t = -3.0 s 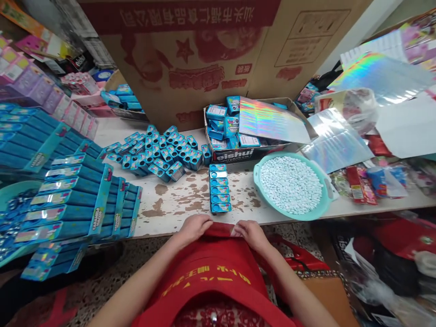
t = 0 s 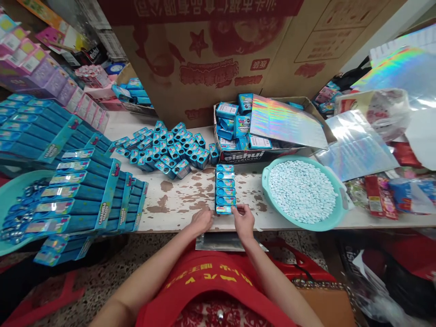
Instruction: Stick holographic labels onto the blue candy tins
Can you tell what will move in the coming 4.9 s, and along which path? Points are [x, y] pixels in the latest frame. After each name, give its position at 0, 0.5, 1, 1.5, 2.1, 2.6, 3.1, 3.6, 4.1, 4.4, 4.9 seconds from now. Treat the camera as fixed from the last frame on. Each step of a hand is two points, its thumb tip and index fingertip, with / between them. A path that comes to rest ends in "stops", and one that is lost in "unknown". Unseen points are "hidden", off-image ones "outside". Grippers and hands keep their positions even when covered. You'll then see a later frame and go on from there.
holographic label sheet: [225, 243] [233, 239] [228, 235] [226, 231] [230, 230] [221, 240] [221, 240] [221, 240] [215, 239] [214, 233] [217, 228]
holographic label: hidden hidden hidden hidden hidden [223, 208] [221, 200] stops
left hand: [210, 218]/[214, 217] [221, 246]/[230, 243] [223, 231]/[225, 234] [220, 223]/[221, 227] [218, 225]/[220, 228] [222, 213]/[223, 216] [212, 197]/[211, 205] [214, 201]/[214, 206] [201, 245]/[209, 241] [205, 228]/[209, 230] [206, 220]/[205, 226]
right hand: [232, 204]/[236, 206] [243, 224]/[241, 223] [236, 233]/[237, 239] [226, 234]/[221, 224] [230, 247]/[230, 254] [228, 207]/[233, 212] [225, 196]/[228, 201] [227, 197]/[233, 197] [218, 241]/[217, 236] [219, 227]/[218, 231] [220, 227]/[218, 218]

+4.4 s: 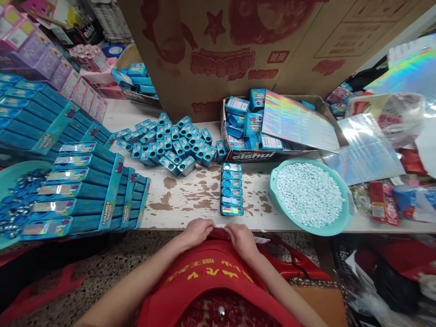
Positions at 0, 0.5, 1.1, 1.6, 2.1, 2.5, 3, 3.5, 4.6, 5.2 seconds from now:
holographic label sheet: [219, 233] [223, 229] [233, 229] [229, 239] [229, 239] [229, 239] [229, 239] [224, 241] [233, 226] [228, 238]
holographic label: hidden hidden hidden [234, 213] [229, 196] [229, 190] stops
left hand: [211, 229]/[215, 231] [212, 220]/[211, 226] [213, 219]/[212, 225] [228, 215]/[228, 214] [222, 197]/[225, 195] [224, 189]/[222, 186] [221, 205]/[218, 203] [217, 233]/[220, 233] [216, 218]/[213, 224] [222, 228]/[223, 225]
right hand: [226, 228]/[225, 232] [228, 228]/[225, 219] [228, 237]/[226, 242] [238, 211]/[242, 213] [234, 192]/[234, 196] [234, 188]/[237, 190] [244, 192]/[246, 191] [226, 239]/[226, 234] [223, 231]/[218, 227] [238, 214]/[241, 214]

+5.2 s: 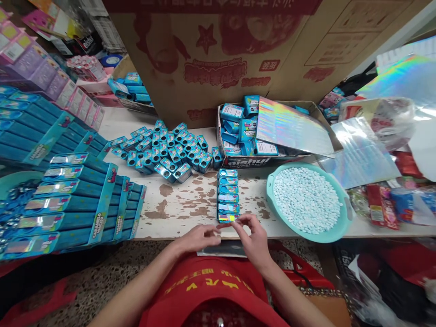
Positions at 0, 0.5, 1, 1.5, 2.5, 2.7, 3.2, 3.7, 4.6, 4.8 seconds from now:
holographic label sheet: [225, 250] [225, 250] [225, 250] [225, 250] [225, 250] [225, 250] [224, 246] [225, 237] [233, 232] [233, 232]
holographic label: [227, 228] [226, 201] [224, 188] stops
left hand: [218, 238]/[220, 234] [221, 200]/[218, 209] [218, 186]/[217, 193] [214, 188]/[214, 191] [219, 196]/[217, 189] [213, 219]/[210, 226] [218, 250]/[218, 252] [211, 228]/[208, 233] [208, 225]/[208, 228] [209, 225]/[208, 227]
right hand: [234, 223]/[237, 223] [232, 197]/[233, 201] [231, 185]/[234, 187] [230, 186]/[235, 186] [236, 188]/[239, 188] [245, 210]/[247, 206] [228, 251]/[227, 249] [235, 230]/[232, 231] [215, 232]/[211, 232] [214, 237]/[214, 243]

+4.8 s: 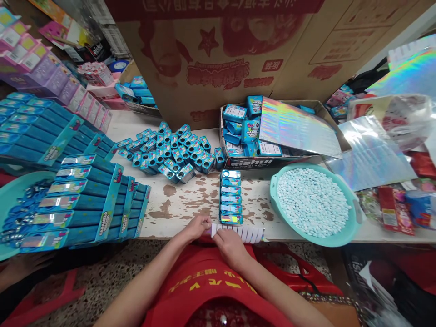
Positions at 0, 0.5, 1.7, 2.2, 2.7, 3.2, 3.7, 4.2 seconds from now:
holographic label sheet: [235, 233] [231, 246] [231, 246] [231, 246] [227, 236] [235, 234] [234, 233] [227, 248]
holographic label: hidden [230, 205] [228, 180] stops
holographic label: hidden hidden hidden hidden hidden hidden [206, 222] [214, 228]
left hand: [211, 225]/[210, 228] [228, 217]/[227, 200] [218, 181]/[220, 179] [222, 189]/[223, 187] [208, 226]/[208, 232] [208, 224]/[207, 226] [206, 227]/[205, 227] [203, 241]/[207, 240]
right hand: [216, 238]/[216, 243] [237, 205]/[238, 208] [233, 179]/[238, 175] [237, 178]/[239, 177] [238, 202]/[236, 201] [212, 233]/[206, 226] [213, 234]/[207, 229] [222, 223]/[225, 228]

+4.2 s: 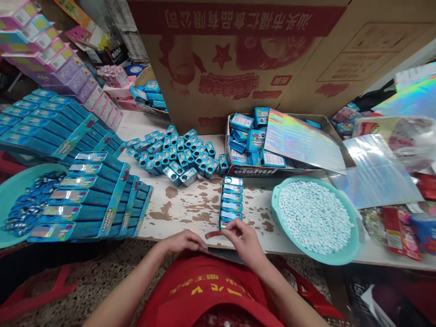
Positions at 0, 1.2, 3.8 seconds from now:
tray of blue candy tins: [232, 203] [232, 203] [109, 219]
holographic label: [215, 233] [229, 179] hidden
left hand: [202, 246]/[206, 245] [224, 177]/[224, 171] [145, 249]/[142, 243]
right hand: [223, 230]/[225, 235] [235, 177]/[238, 176] [113, 204]/[123, 205]

